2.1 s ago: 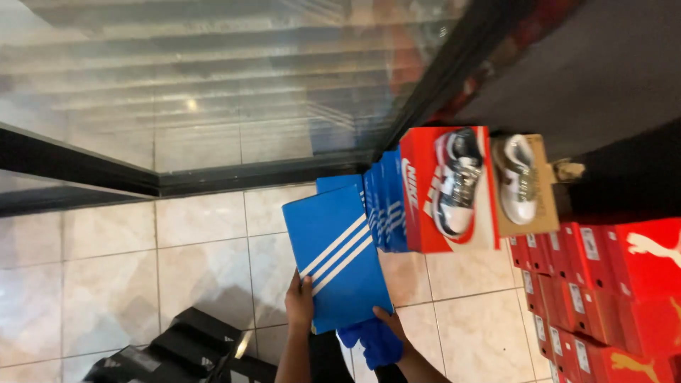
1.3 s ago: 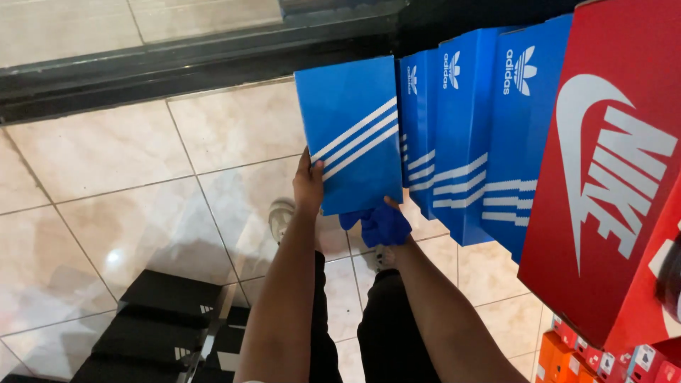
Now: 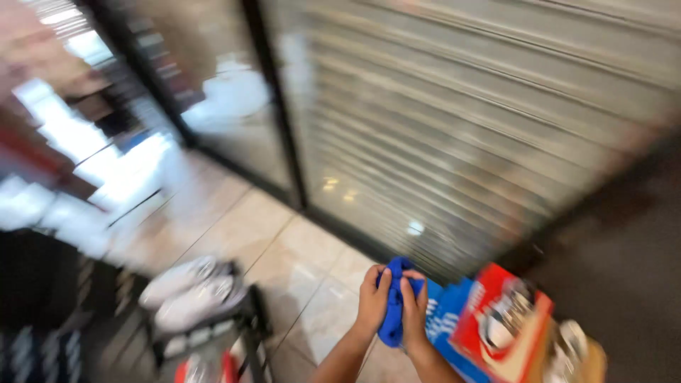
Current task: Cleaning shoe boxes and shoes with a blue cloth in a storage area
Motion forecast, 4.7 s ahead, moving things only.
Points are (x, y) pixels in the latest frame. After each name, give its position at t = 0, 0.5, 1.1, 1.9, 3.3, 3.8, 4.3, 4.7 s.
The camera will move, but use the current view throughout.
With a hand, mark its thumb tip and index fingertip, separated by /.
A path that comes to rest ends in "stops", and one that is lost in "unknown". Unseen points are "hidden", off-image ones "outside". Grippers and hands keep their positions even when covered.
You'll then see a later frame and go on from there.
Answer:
blue cleaning cloth: (396, 301) outside outside outside outside outside (95, 349) outside
blue Adidas shoe box: hidden outside outside outside (51, 375) (55, 382) (72, 376) (71, 379)
left hand: (388, 273)/(391, 273) outside outside outside outside outside outside outside
right hand: (406, 284)/(403, 278) outside outside outside outside outside (96, 350)/(102, 350) outside

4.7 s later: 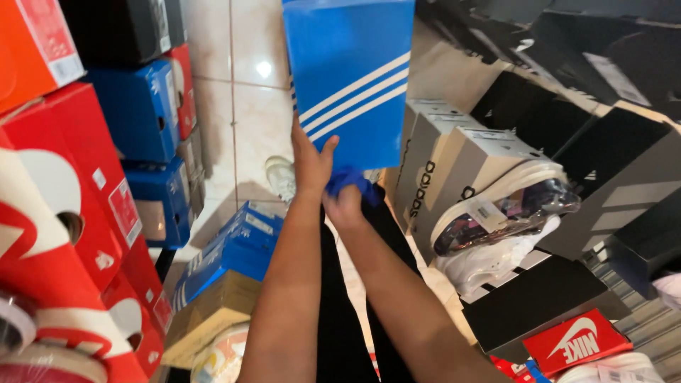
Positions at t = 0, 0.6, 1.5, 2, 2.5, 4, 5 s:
blue cleaning cloth: (353, 186) (346, 133) (386, 139) (303, 162) (275, 107) (408, 166) outside
blue Adidas shoe box: (349, 85) (358, 75) (357, 84) (343, 80) (280, 95) (357, 115) outside
left hand: (338, 135)/(297, 112) (310, 125)/(297, 105) (310, 131)/(299, 108) (257, 152)/(259, 105) (197, 150)/(200, 121) (324, 124)/(292, 100) outside
right hand: (338, 170)/(330, 164) (319, 192)/(317, 153) (402, 99)/(418, 81) (297, 151)/(313, 117) (265, 45)/(268, 1) (394, 138)/(396, 113) outside

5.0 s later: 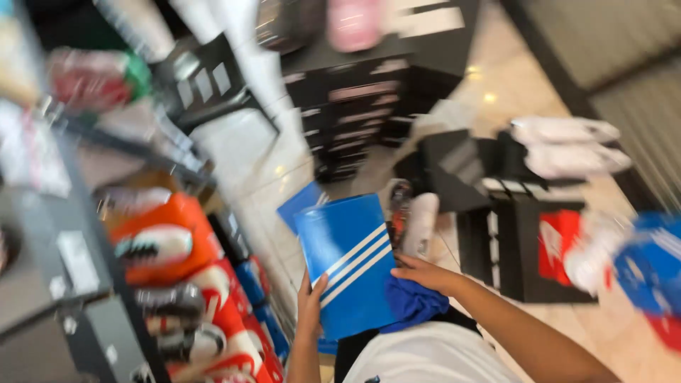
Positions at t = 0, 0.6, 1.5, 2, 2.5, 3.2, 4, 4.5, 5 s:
blue cleaning cloth: (415, 301) outside outside outside outside outside outside outside outside
blue Adidas shoe box: (349, 266) (574, 292) outside outside outside outside (573, 252) stops
left hand: (325, 277)/(311, 264) (561, 287)/(522, 255) outside outside outside outside outside outside outside
right hand: (394, 273)/(389, 256) (631, 340)/(596, 321) outside outside outside outside outside outside outside

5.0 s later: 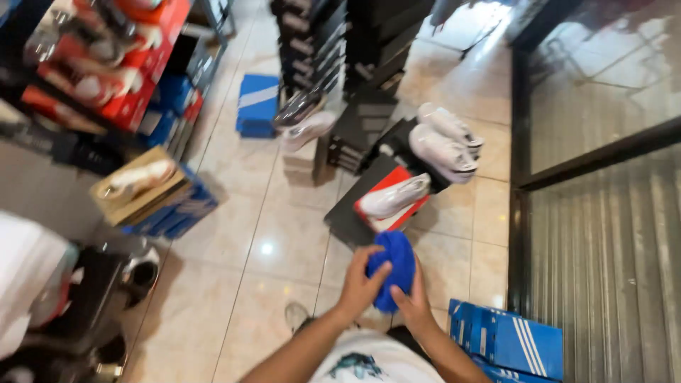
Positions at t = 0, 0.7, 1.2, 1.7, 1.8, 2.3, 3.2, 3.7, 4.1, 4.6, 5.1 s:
blue cleaning cloth: (392, 269) (254, 183) (240, 109) (276, 108) (283, 110) (295, 108) (305, 133) (289, 149) (272, 154) (271, 135) (271, 134)
blue Adidas shoe box: (259, 100) (259, 100) (259, 100) (259, 100) (259, 100) (272, 97) (280, 116) (286, 124) stops
left hand: (387, 267)/(383, 250) (247, 182)/(240, 174) (228, 128)/(228, 127) (258, 146)/(258, 147) (269, 146)/(264, 145) (281, 139)/(272, 134) (279, 140)/(269, 137) (282, 145)/(271, 140) (273, 151)/(271, 152) (267, 131)/(268, 134) (268, 129)/(266, 133)
right hand: (392, 288)/(408, 252) (256, 192)/(260, 169) (238, 117)/(249, 100) (268, 117)/(279, 106) (275, 121)/(284, 109) (288, 114)/(290, 104) (305, 128)/(304, 132) (293, 144)/(292, 145) (266, 149)/(269, 156) (275, 133)/(287, 114) (283, 137)/(289, 117)

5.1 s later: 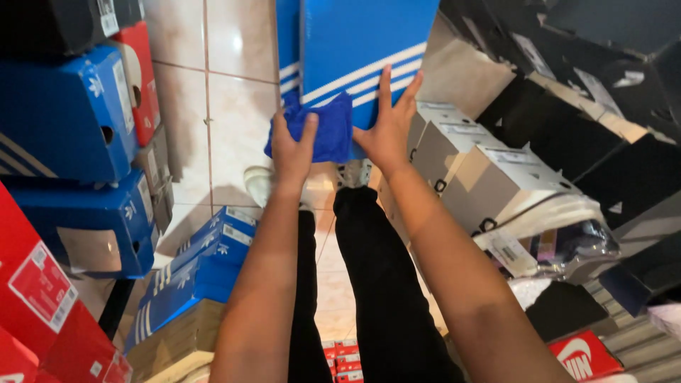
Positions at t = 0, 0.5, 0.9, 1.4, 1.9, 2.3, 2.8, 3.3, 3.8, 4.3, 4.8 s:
blue cleaning cloth: (316, 130) (388, 125) (410, 84) (398, 96) (230, 141) (305, 149) (320, 377) outside outside outside outside
blue Adidas shoe box: (364, 66) (363, 78) (362, 80) (364, 94) (348, 100) (367, 93) (394, 284) outside outside outside outside
left hand: (310, 114)/(293, 106) (383, 112)/(373, 85) (424, 109)/(427, 90) (417, 114)/(410, 91) (236, 148)/(220, 158) (332, 118)/(302, 89) (352, 359)/(318, 291) outside outside outside outside
right hand: (344, 123)/(387, 65) (416, 126)/(435, 90) (429, 140)/(429, 112) (427, 142)/(434, 109) (353, 120)/(378, 78) (391, 91)/(406, 86) (438, 305)/(449, 253) outside outside outside outside

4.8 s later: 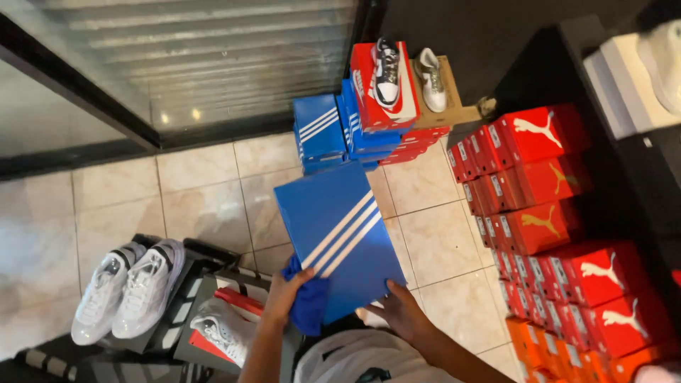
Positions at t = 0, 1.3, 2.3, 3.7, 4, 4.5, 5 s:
blue cleaning cloth: (308, 299) (337, 135) (306, 211) outside outside outside outside
blue Adidas shoe box: (340, 239) (359, 106) (323, 172) hidden hidden hidden hidden
left hand: (311, 267)/(308, 255) (342, 116)/(335, 116) (305, 212)/(295, 200) outside outside outside outside
right hand: (389, 278)/(378, 269) (381, 131)/(380, 134) (321, 216)/(313, 201) outside outside outside outside

